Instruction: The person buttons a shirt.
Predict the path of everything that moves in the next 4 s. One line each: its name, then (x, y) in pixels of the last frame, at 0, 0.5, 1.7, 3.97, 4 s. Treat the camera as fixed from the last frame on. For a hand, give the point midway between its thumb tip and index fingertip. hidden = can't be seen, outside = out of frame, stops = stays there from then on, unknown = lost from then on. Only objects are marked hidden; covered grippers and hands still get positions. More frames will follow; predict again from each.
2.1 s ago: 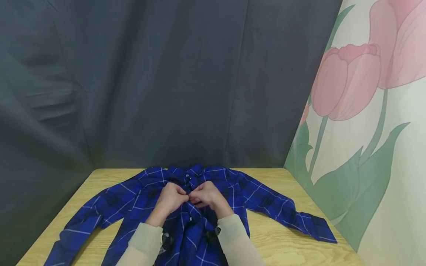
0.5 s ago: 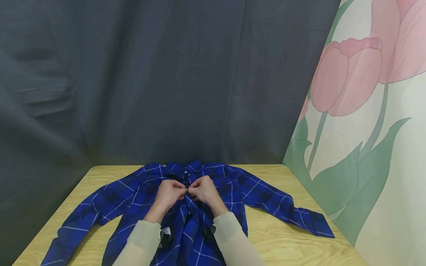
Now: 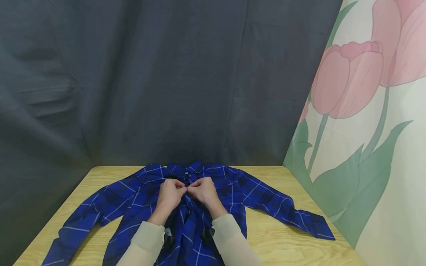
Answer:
left hand: (190, 187) (189, 185) (190, 180) (138, 213) (138, 213)
right hand: (193, 191) (191, 187) (192, 183) (241, 209) (239, 208)

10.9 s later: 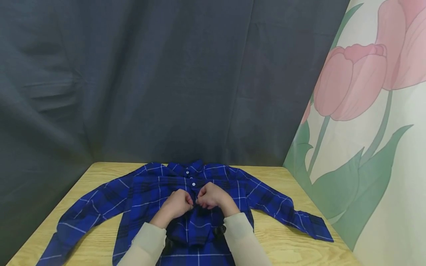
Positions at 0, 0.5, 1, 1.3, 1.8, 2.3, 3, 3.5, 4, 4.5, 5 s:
left hand: (196, 206) (194, 194) (194, 194) (194, 194) (194, 193) (194, 193) (196, 193) (194, 191) stops
right hand: (203, 204) (200, 196) (203, 196) (201, 196) (197, 198) (197, 194) (197, 195) (196, 193) stops

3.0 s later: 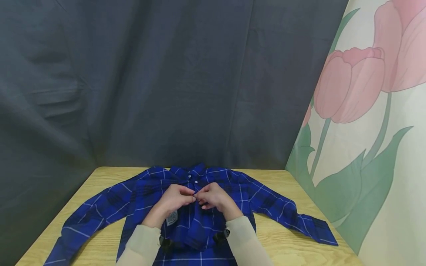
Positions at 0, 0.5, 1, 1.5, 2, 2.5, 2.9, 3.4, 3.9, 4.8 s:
left hand: (199, 196) (197, 194) (197, 193) (198, 193) (197, 193) (199, 192) (203, 193) (197, 192) (197, 189) (146, 208)
right hand: (200, 198) (199, 196) (199, 195) (199, 194) (198, 194) (200, 193) (201, 192) (199, 193) (200, 191) (247, 212)

